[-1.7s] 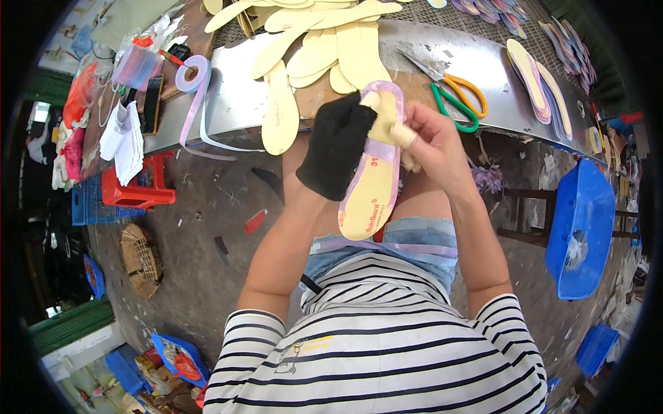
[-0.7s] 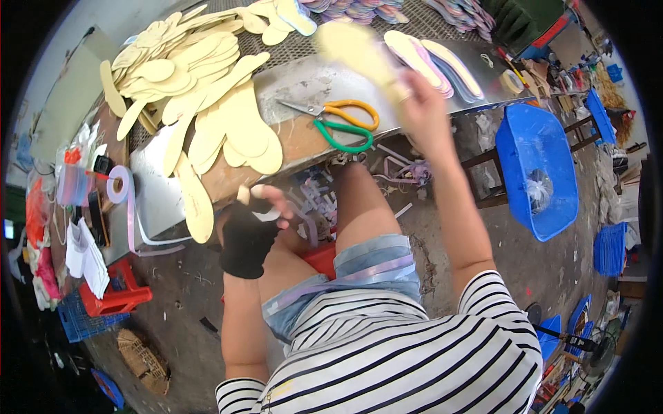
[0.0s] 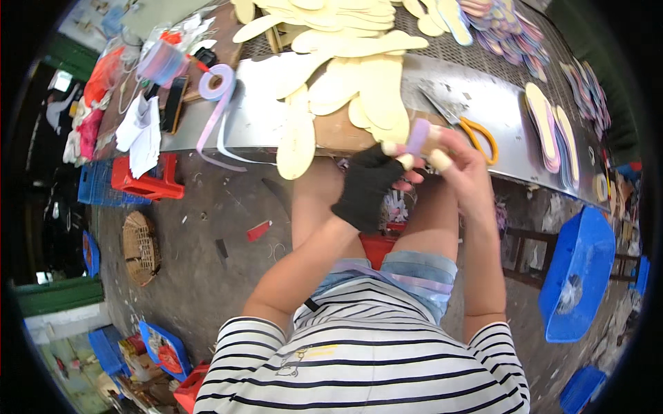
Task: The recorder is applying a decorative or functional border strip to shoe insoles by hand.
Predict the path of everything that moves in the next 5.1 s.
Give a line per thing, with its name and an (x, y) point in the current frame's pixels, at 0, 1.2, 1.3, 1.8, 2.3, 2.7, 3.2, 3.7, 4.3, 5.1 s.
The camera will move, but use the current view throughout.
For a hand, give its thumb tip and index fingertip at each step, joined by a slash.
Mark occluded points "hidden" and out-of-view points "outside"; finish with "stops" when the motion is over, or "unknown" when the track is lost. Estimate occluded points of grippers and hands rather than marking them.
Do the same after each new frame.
pale yellow insole: (296, 132) (340, 113) (341, 111) (389, 123) (391, 156) (350, 125) (364, 147) (373, 154) (371, 148) (354, 133)
pale yellow insole: (308, 68) (301, 61) (291, 51) (290, 59) (292, 78) stops
short purple border strip: (417, 138) (386, 155) (389, 151) (442, 185) (444, 187) (419, 183) (412, 220) (412, 212) (406, 205) (385, 137)
left hand: (406, 161)/(410, 153) (292, 63)/(290, 51) (280, 53)/(276, 41) (302, 97)/(300, 70) (374, 170)/(395, 147) (342, 131)/(341, 104) (365, 156)/(360, 131) (384, 169)/(377, 143) (388, 143)/(391, 113) (366, 139)/(372, 106)
right hand: (434, 153)/(427, 141) (380, 145)/(369, 153) (386, 142)/(373, 151) (437, 166)/(422, 173) (445, 162)/(421, 162) (414, 172)/(410, 168) (418, 163)/(413, 153) (412, 156)/(410, 150) (397, 147)/(396, 149) (385, 160)/(383, 157)

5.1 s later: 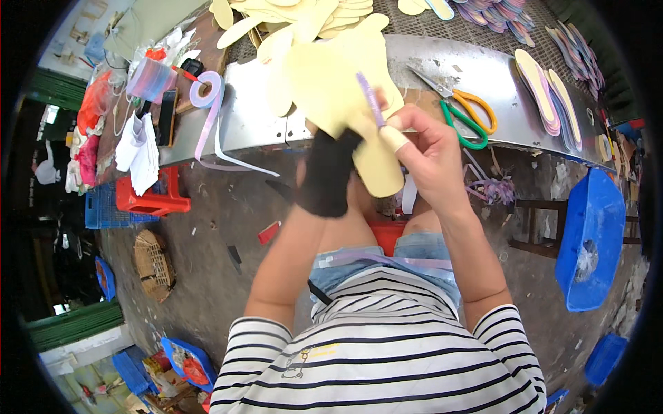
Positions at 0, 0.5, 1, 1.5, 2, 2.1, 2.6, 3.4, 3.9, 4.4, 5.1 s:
pale yellow insole: (347, 116) (299, 125) (324, 119) (344, 102) (361, 199) (354, 201) (353, 195) (365, 166) (339, 154) (353, 170) (328, 198)
scissors with green and orange handles: (457, 103) (457, 103) (457, 103) (457, 103) (457, 103) (457, 103) (457, 103) (457, 103) (457, 103) (457, 103) (442, 202)
short purple border strip: (377, 114) (352, 140) (346, 106) (392, 117) (417, 164) (416, 160) (376, 144) (362, 104) (324, 107) (346, 122) (332, 177)
left hand: (357, 117)/(361, 86) (313, 111)/(334, 104) (364, 122)/(357, 108) (291, 108)/(272, 96) (376, 210)/(371, 200) (366, 210)/(367, 195) (364, 180)/(365, 156) (371, 120)/(369, 110) (334, 130)/(353, 129) (362, 157)/(363, 147) (309, 170)/(319, 161)
right hand: (380, 137)/(378, 134) (382, 158)/(380, 159) (373, 149)/(381, 160) (403, 144)/(403, 143) (434, 144)/(434, 143) (456, 139)/(458, 133) (416, 190)/(417, 179) (379, 169)/(383, 169) (395, 164)/(388, 154) (398, 186)/(386, 178) (442, 207)/(449, 190)

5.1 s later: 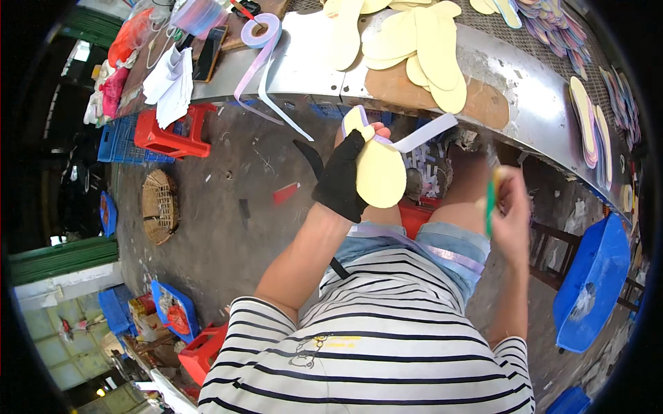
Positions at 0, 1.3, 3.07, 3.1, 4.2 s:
pale yellow insole: (375, 160) (411, 123) (457, 189) (462, 192) (447, 126)
scissors with green and orange handles: (492, 189) (512, 108) stops
short purple border strip: (383, 140) (410, 83) (455, 171) (461, 172) (467, 82)
left hand: (363, 126)/(373, 122) (428, 122)/(430, 116) (454, 116)/(458, 122) (459, 123)/(463, 134) (433, 129)/(435, 125)
right hand: (482, 198)/(492, 184) (443, 171)/(453, 172) (457, 173)/(445, 172) (461, 177)/(444, 176) (467, 135)/(457, 137)

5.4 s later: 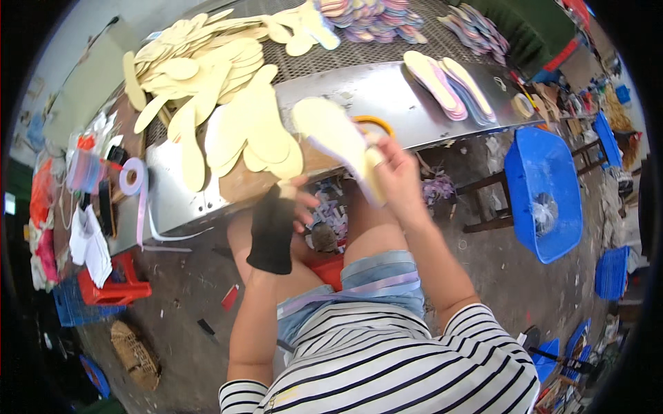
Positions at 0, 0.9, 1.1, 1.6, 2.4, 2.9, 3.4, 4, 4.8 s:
long iridescent purple border strip: (141, 220) (135, 200) (141, 195) (222, 240) (322, 282) (265, 328) (276, 321) (271, 322) (289, 233)
left hand: (286, 186)/(304, 185) (146, 198)/(128, 205) (152, 197)/(143, 199) (283, 296)/(268, 280) (166, 294)/(172, 277) (194, 277)/(214, 260) (246, 266)/(248, 255) (227, 273)/(223, 264) (249, 223)/(250, 207)
right hand: (371, 153)/(364, 143) (376, 126)/(367, 121) (304, 180)/(298, 179) (238, 234)/(231, 248) (569, 169)/(562, 167) (376, 207)/(373, 201) (252, 257)/(249, 255) (251, 258)/(254, 256) (316, 264)/(298, 226)

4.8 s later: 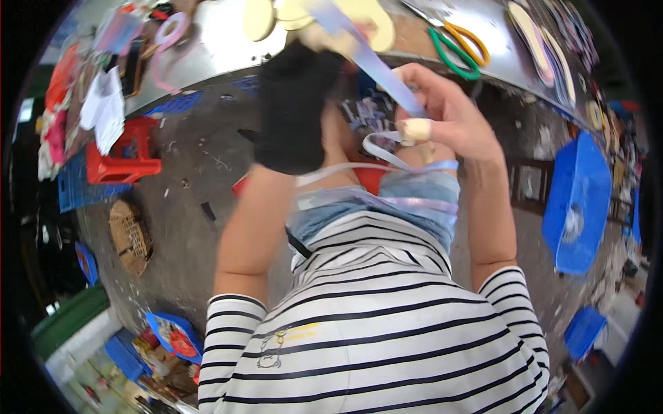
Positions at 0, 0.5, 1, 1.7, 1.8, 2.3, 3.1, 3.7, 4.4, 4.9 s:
pale yellow insole: (259, 17) (259, 17) (259, 17) (259, 17) (259, 17) (259, 17) outside (298, 4) (376, 42) (418, 39)
scissors with green and orange handles: (449, 37) (449, 37) (449, 37) (426, 144) (424, 147) (464, 111) (466, 17) stops
long iridescent purple border strip: (388, 83) (342, 205) (318, 213) (352, 109) (358, 110) (367, 99) (365, 109) (344, 115) (327, 127) (393, 123)
left hand: (328, 67)/(336, 51) (54, 186)/(55, 187) (309, 145)/(303, 130) (350, 106)/(358, 110) (356, 111)/(363, 114) (358, 108)/(363, 106) (285, 4)/outside (304, 54)/(284, 18) (282, 3)/outside (371, 77)/(369, 57)
right hand: (403, 133)/(387, 90) (549, 209)/(552, 212) (479, 41)/(481, 36) (424, 169)/(429, 152) (421, 170)/(425, 154) (452, 117)/(460, 106) (445, 56)/(439, 53) (372, 54)/(362, 49) (377, 44)/(373, 41) (447, 30)/(440, 23)

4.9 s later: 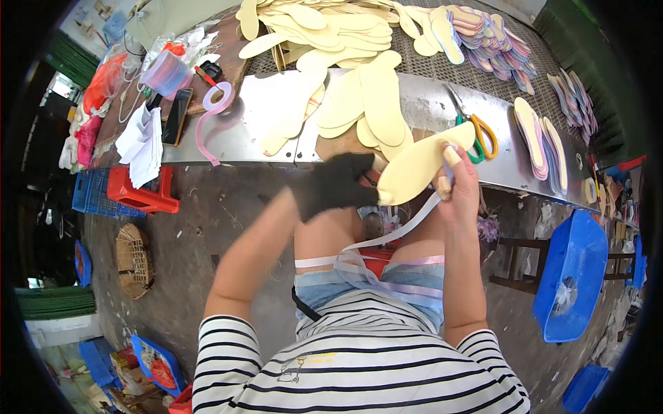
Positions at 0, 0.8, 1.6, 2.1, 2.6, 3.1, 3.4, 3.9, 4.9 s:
pale yellow insole: (423, 164) (364, 150) (379, 170) (382, 171) (372, 164) (375, 159) (384, 152) (326, 142) (368, 157)
long iridescent purple border strip: (394, 235) (394, 255) (392, 245) (391, 238) (386, 235) (403, 225) (416, 222) (401, 238) (397, 241)
left hand: (380, 198)/(382, 175) (314, 122)/(319, 104) (387, 177)/(376, 149) (388, 183)/(382, 150) (392, 149)/(395, 131) (377, 135)/(379, 117) (384, 124)/(388, 108) (335, 124)/(347, 117) (384, 156)/(385, 149)
right hand: (449, 152)/(444, 145) (413, 210)/(411, 201) (415, 167)/(412, 156) (415, 163)/(417, 158) (408, 159)/(401, 165) (401, 179)/(404, 176) (398, 171)/(397, 172) (389, 187)/(387, 183) (387, 189)/(389, 197)

